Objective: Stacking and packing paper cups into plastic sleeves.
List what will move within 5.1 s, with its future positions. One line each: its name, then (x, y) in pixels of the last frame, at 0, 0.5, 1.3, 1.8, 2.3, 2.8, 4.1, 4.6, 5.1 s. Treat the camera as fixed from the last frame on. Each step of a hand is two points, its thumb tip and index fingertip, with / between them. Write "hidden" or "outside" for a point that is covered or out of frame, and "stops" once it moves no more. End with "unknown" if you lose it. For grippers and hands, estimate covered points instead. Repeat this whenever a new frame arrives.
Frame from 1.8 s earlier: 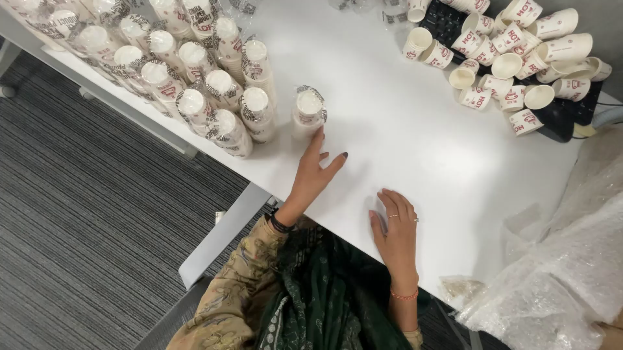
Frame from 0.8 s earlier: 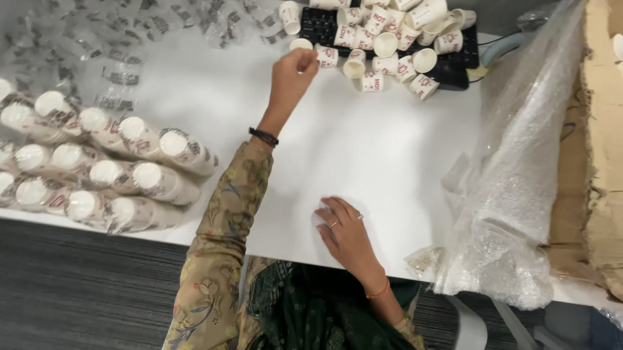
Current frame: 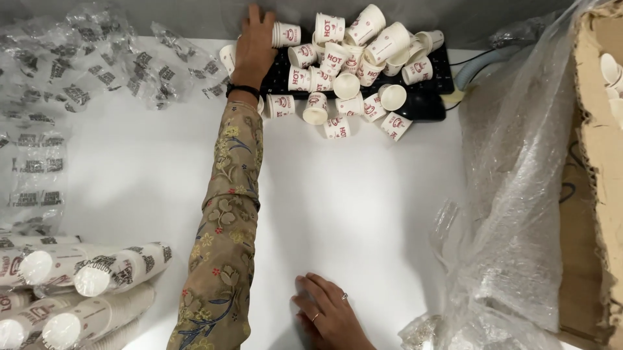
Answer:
stack of nested paper cups: (282, 35) (284, 18) (326, 290) (316, 254) (321, 318) (310, 269) (318, 299) (311, 274) (314, 273)
left hand: (270, 52)/(268, 15) (282, 37)/(269, 9) (318, 299)/(327, 275) (315, 273)/(320, 243) (305, 333)/(329, 300) (305, 291)/(317, 255) (310, 317)/(325, 280) (308, 296)/(317, 256) (310, 296)/(319, 255)
right hand: (298, 314)/(297, 300) (302, 318)/(296, 303) (343, 300)/(365, 273) (330, 298)/(338, 286) (323, 335)/(348, 336) (333, 302)/(341, 293) (318, 328)/(343, 320) (340, 310)/(348, 303) (349, 309)/(338, 303)

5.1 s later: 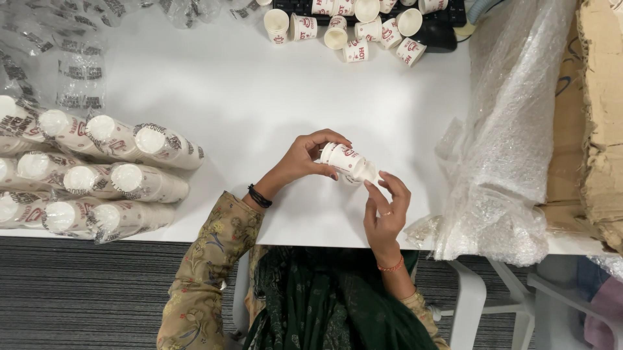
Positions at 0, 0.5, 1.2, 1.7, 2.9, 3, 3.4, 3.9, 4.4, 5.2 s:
stack of nested paper cups: (344, 160) (345, 168) (345, 179) (338, 157) (352, 183) (352, 183) (355, 188) (336, 151) (342, 148) (341, 164)
left hand: (339, 178)/(348, 146) (336, 187)/(349, 153) (333, 199)/(355, 165) (333, 176)/(344, 140) (339, 204)/(353, 171) (337, 205)/(352, 172) (343, 207)/(354, 180) (343, 174)/(350, 144) (349, 171)/(354, 141) (352, 180)/(355, 151)
right hand: (372, 193)/(365, 181) (349, 203)/(353, 199) (357, 205)/(350, 204) (374, 193)/(360, 181) (355, 203)/(337, 195) (355, 205)/(336, 198) (346, 215)/(341, 199) (367, 200)/(359, 186) (352, 198)/(346, 186) (344, 197)/(338, 179)

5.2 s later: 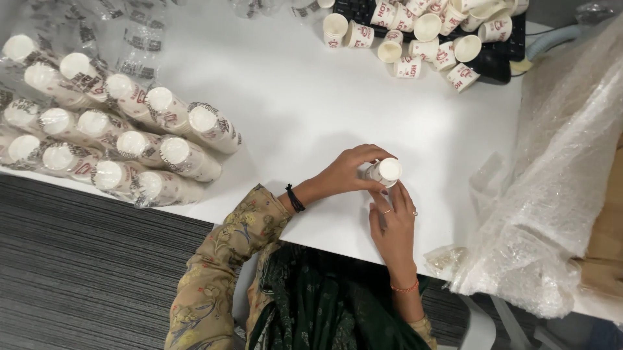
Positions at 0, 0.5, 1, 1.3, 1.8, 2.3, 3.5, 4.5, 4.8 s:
short stack of paper cups: (335, 30) (335, 30) (339, 41) (336, 51) (399, 129) (368, 100) (385, 132) (379, 127) (387, 149)
left hand: (386, 192)/(394, 163) (334, 81)/(332, 58) (339, 58)/(336, 50) (342, 64)/(336, 62) (371, 136)/(364, 139) (354, 113)/(360, 84) (369, 141)/(381, 116) (368, 145)/(375, 110) (376, 161)/(388, 130)
right hand: (373, 206)/(371, 187) (365, 208)/(360, 189) (364, 206)/(361, 189) (366, 208)/(361, 194) (395, 144)/(438, 107) (388, 177)/(394, 148) (397, 144)/(433, 128) (378, 160)/(400, 148) (407, 142)/(412, 136)

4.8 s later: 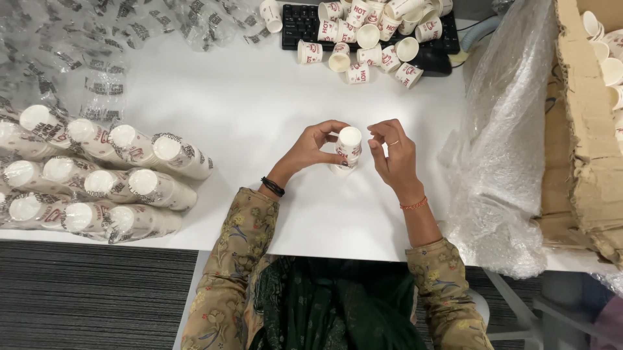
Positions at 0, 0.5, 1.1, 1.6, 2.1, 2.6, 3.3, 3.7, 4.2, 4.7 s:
short stack of paper cups: (349, 146) (352, 151) (352, 154) (344, 128) (344, 128) (344, 128) hidden hidden hidden hidden
white paper cup with red print: (408, 75) (408, 75) (408, 75) (408, 75) (399, 77) (363, 92) (343, 128) stops
stack of nested paper cups: outside outside outside outside outside outside outside (393, 9) (388, 76) (361, 120)
left hand: (346, 161)/(352, 130) (348, 169)/(357, 140) (352, 176)/(365, 141) (344, 182)/(358, 148) (346, 153)/(341, 107) (344, 145)/(338, 108) (347, 149)/(337, 102) (345, 160)/(341, 103) (319, 116)/(309, 91) (354, 154)/(339, 123)
right hand: (368, 137)/(373, 131) (364, 140)/(366, 128) (371, 131)/(386, 105) (384, 97)/(399, 76) (390, 95)/(401, 67) (366, 103)/(378, 83) (407, 24)/(419, 13) (397, 12)/(408, 2) (392, 92)/(390, 86) (367, 136)/(368, 122)

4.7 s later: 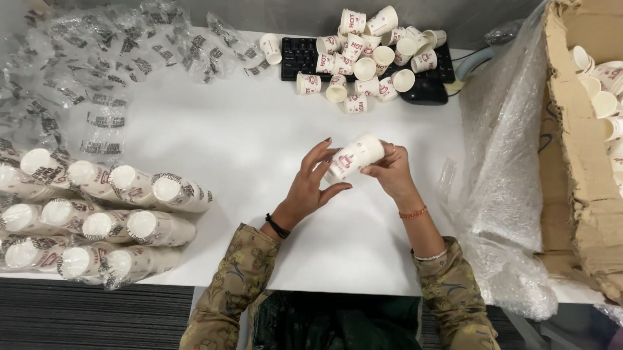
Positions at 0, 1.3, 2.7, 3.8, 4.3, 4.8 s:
stack of nested paper cups: (356, 156) (378, 127) (373, 131) (365, 130) (361, 145) (367, 128)
left hand: (350, 187)/(335, 158) (349, 173)/(340, 154) (343, 174)/(338, 152) (337, 174)/(332, 142) (346, 174)/(334, 144) (338, 174)/(334, 149)
right hand: (363, 167)/(364, 152) (379, 135)/(380, 131) (378, 139)/(377, 137) (370, 143)/(370, 137) (361, 156)/(364, 139) (377, 138)/(372, 140)

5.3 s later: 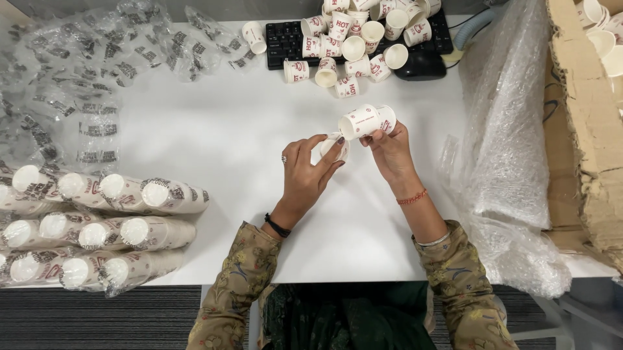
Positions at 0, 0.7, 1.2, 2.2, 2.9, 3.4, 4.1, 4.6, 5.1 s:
stack of nested paper cups: (368, 122) (365, 130) (362, 132) (383, 115) (356, 135) (340, 149) stops
white paper cup with red print: (296, 71) (296, 71) (296, 71) (296, 71) (296, 71) (296, 71) (296, 71) (322, 117) (334, 132)
left hand: (343, 162)/(340, 141) (340, 160)/(337, 139) (356, 166)/(327, 128) (347, 162)/(331, 130) (344, 175)/(324, 124) (340, 186)/(320, 122) (298, 90)/(277, 65) (315, 125)/(314, 102) (336, 144)/(335, 117)
right hand: (377, 131)/(369, 120) (378, 136)/(368, 126) (368, 141)/(366, 128) (372, 127)/(390, 102) (352, 149)/(368, 116) (364, 133)/(350, 123) (380, 114)/(362, 122) (361, 124)/(361, 109) (347, 139)/(350, 115)

